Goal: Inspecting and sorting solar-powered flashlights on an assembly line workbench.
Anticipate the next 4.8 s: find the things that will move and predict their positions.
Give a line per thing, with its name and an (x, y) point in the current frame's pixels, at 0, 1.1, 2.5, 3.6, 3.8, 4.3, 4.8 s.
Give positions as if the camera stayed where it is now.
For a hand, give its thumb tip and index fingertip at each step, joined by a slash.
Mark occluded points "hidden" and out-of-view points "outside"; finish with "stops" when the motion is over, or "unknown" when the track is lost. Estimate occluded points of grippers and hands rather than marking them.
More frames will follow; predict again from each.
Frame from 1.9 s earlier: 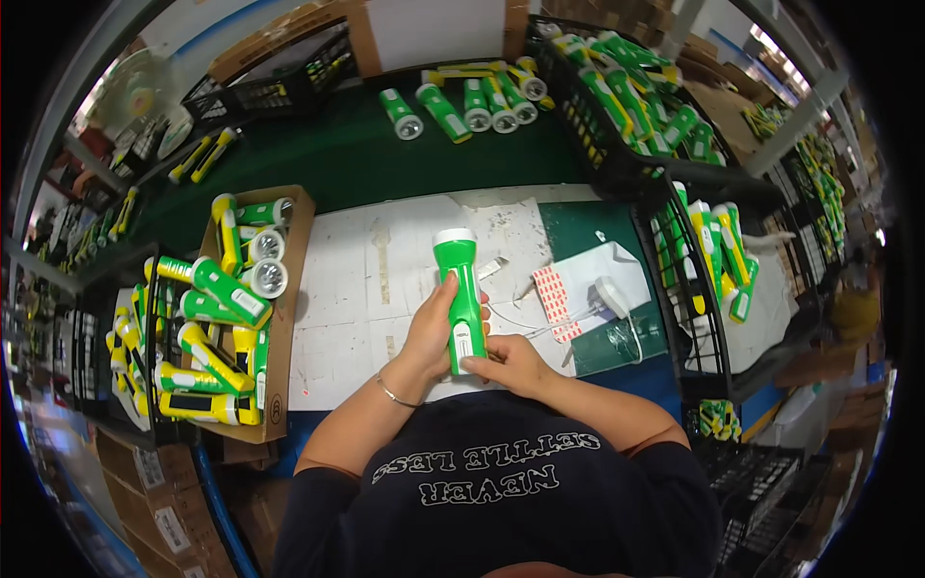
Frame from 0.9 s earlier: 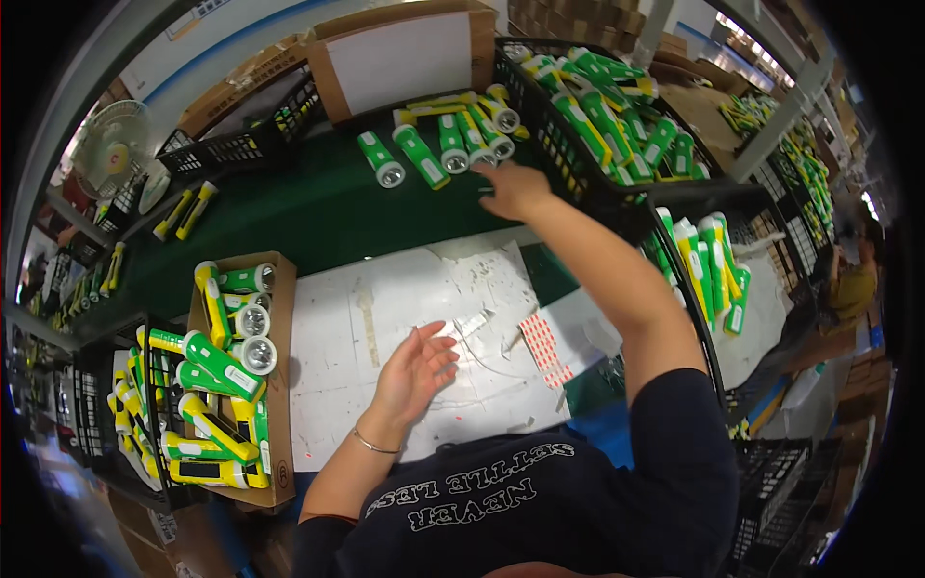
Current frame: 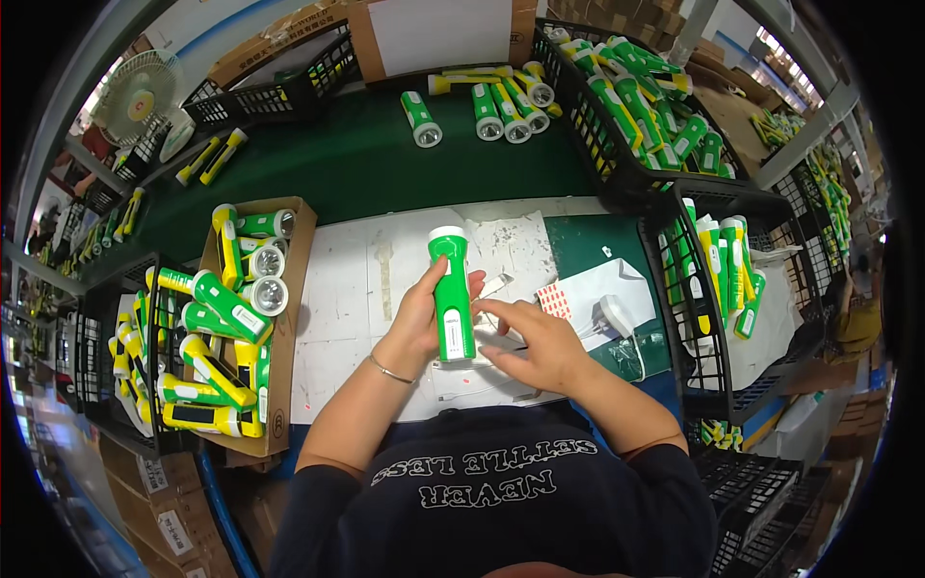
green and yellow flashlight: (452, 293) (456, 330) (455, 328) (442, 325) (453, 321) (456, 314) (455, 308)
white charging cable: (519, 346) (519, 346) (519, 346) (497, 320) (503, 322) stops
left hand: (437, 255)/(463, 265) (434, 285)/(467, 293) (447, 371)/(445, 330) (429, 360)/(451, 300) (464, 356)/(448, 295) (462, 346)/(445, 287) (462, 342)/(440, 291)
right hand: (488, 359)/(478, 309) (476, 373)/(492, 370) (496, 333)/(478, 280) (493, 311)/(492, 311) (491, 309)/(492, 318) stops

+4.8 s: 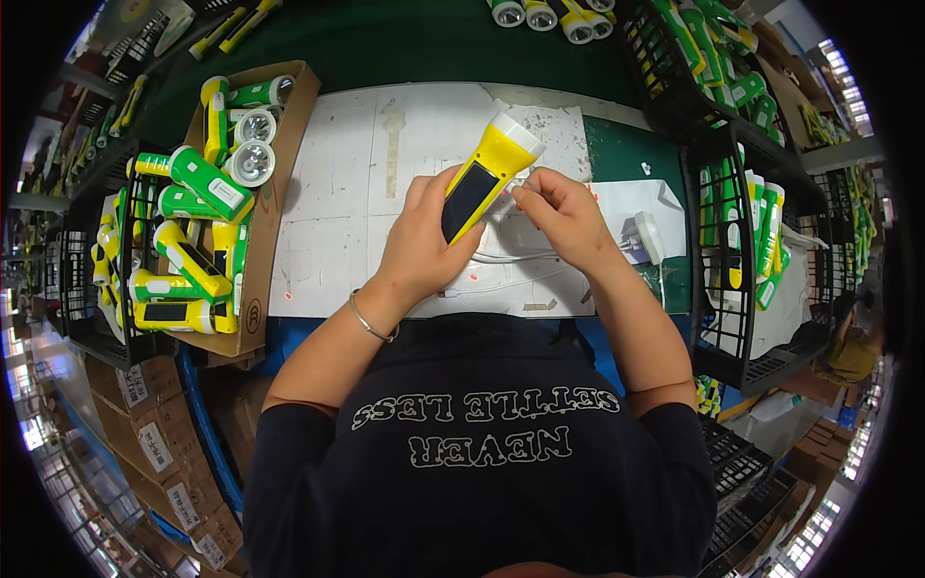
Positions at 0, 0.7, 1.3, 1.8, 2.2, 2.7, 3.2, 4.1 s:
green and yellow flashlight: (484, 181) (730, 136) (783, 207) (795, 250) stops
green and yellow flashlight: (571, 20) (571, 20) (571, 20) (571, 20) (571, 20) (606, 29) (480, 208) (478, 202)
white charging cable: (535, 214) (536, 238) stops
left hand: (477, 232)/(460, 169) (435, 191)/(472, 141) (460, 189)/(482, 163) (465, 179)/(482, 164) (473, 186)/(486, 168) (466, 173)/(455, 130) (487, 192)/(496, 170) (470, 165)/(494, 173)
right hand: (513, 196)/(524, 212) (628, 236)/(641, 212) (739, 220)/(768, 212) (770, 224)/(795, 230) (605, 46)/(610, 24) (613, 32)/(623, 14) (525, 131)/(532, 156) (489, 262)/(496, 250)

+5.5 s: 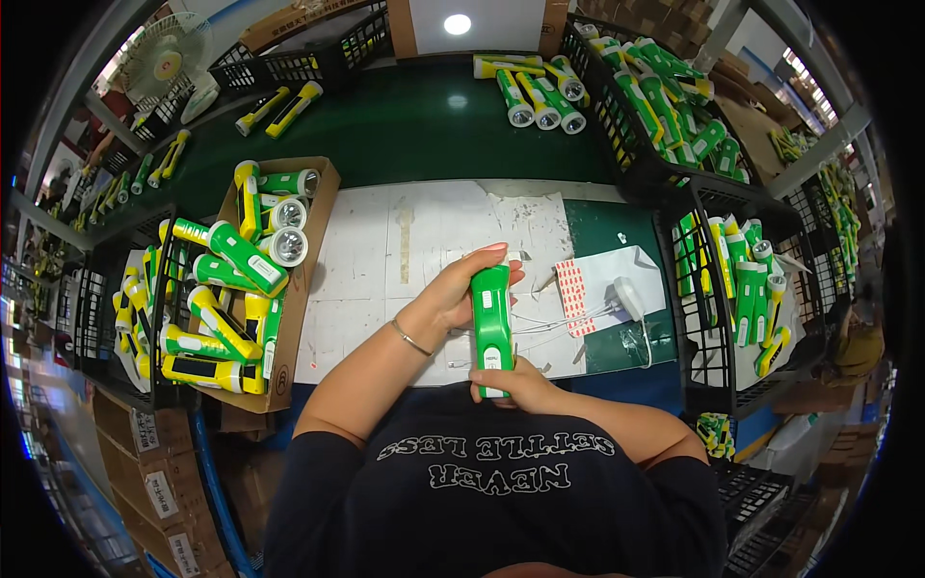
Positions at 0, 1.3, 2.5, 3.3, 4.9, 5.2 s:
green and yellow flashlight: (491, 327) (462, 287) (456, 289) (470, 267) (666, 198) (742, 270)
white charging cable: (538, 321) hidden (500, 315) (513, 296) (516, 321) (516, 321)
left hand: (499, 253)/(506, 253) (478, 270)/(471, 250) (462, 324)/(449, 281) (470, 307)/(452, 253) (439, 311)/(443, 269) (468, 307)/(476, 275)
right hand: (471, 377)/(475, 387) (467, 324)/(506, 323) (487, 290)/(497, 277) (495, 284)/(500, 292) (687, 228)/(703, 216) (748, 283)/(760, 284)

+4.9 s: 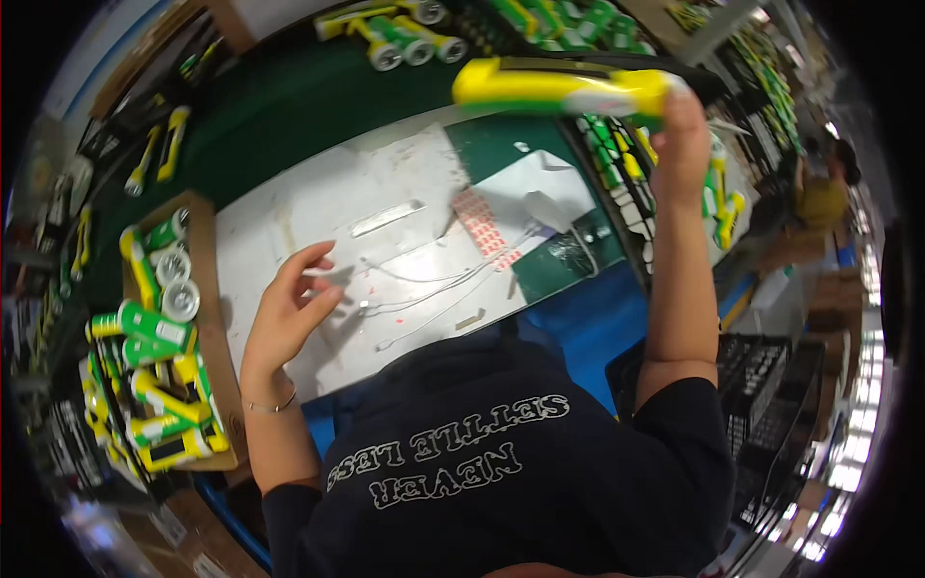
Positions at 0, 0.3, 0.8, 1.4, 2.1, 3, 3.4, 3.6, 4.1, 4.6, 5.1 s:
green and yellow flashlight: (567, 90) (682, 152) hidden hidden hidden hidden hidden hidden hidden hidden hidden
green and yellow flashlight: (400, 39) (400, 39) (400, 39) (408, 250) (377, 264) (374, 261) (389, 249) (369, 266) (355, 275) (360, 241) (330, 236)
white charging cable: (423, 279) (423, 279) (423, 279) (423, 279) (423, 279) (423, 279) (423, 279) (423, 279) (412, 267) (412, 261) (417, 272)
left hand: (346, 296)/(337, 248) (374, 281)/(374, 241) (376, 277)/(378, 245) (405, 226)/(403, 200) (360, 227)/(388, 237) (379, 240)/(377, 227) (380, 294)/(363, 257) (335, 325)/(324, 293) (373, 294)/(355, 267) (379, 278)/(344, 246) (346, 240)/(336, 213)
right hand: (604, 119)/(621, 101) (692, 164)/(706, 164) (432, 71)/(441, 33) (385, 171)/(411, 169) (423, 259)/(431, 253) (396, 267)/(440, 259) (421, 257)/(395, 202) (433, 262)/(400, 199) (389, 261)/(390, 244) (390, 260)/(402, 259) (381, 289)/(389, 260)

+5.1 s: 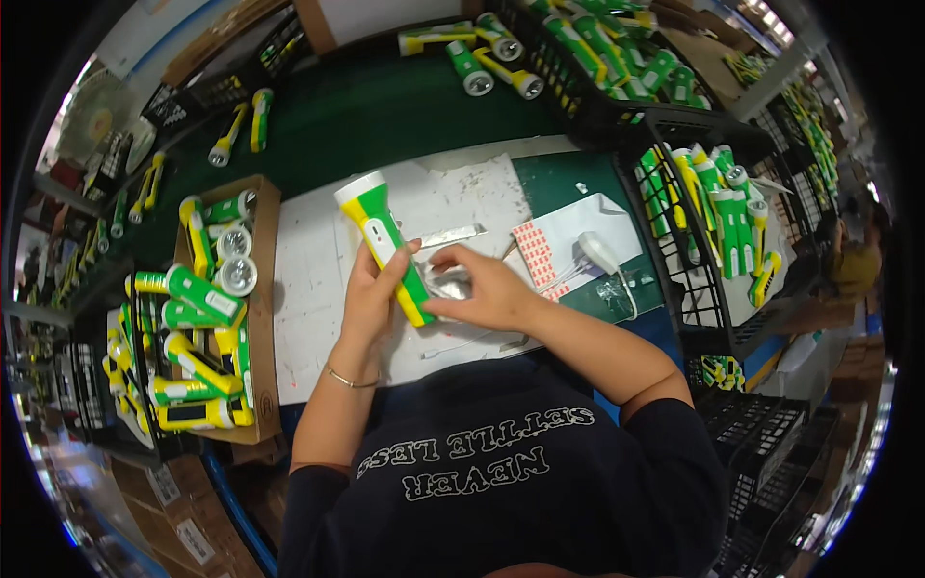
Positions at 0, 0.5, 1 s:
green and yellow flashlight: (386, 249) (634, 60) hidden
left hand: (402, 254)/(393, 227) (381, 251)/(394, 220) (389, 257)/(400, 244)
right hand: (429, 304)/(438, 278) (626, 64)/(650, 85) (515, 94)/(526, 69)

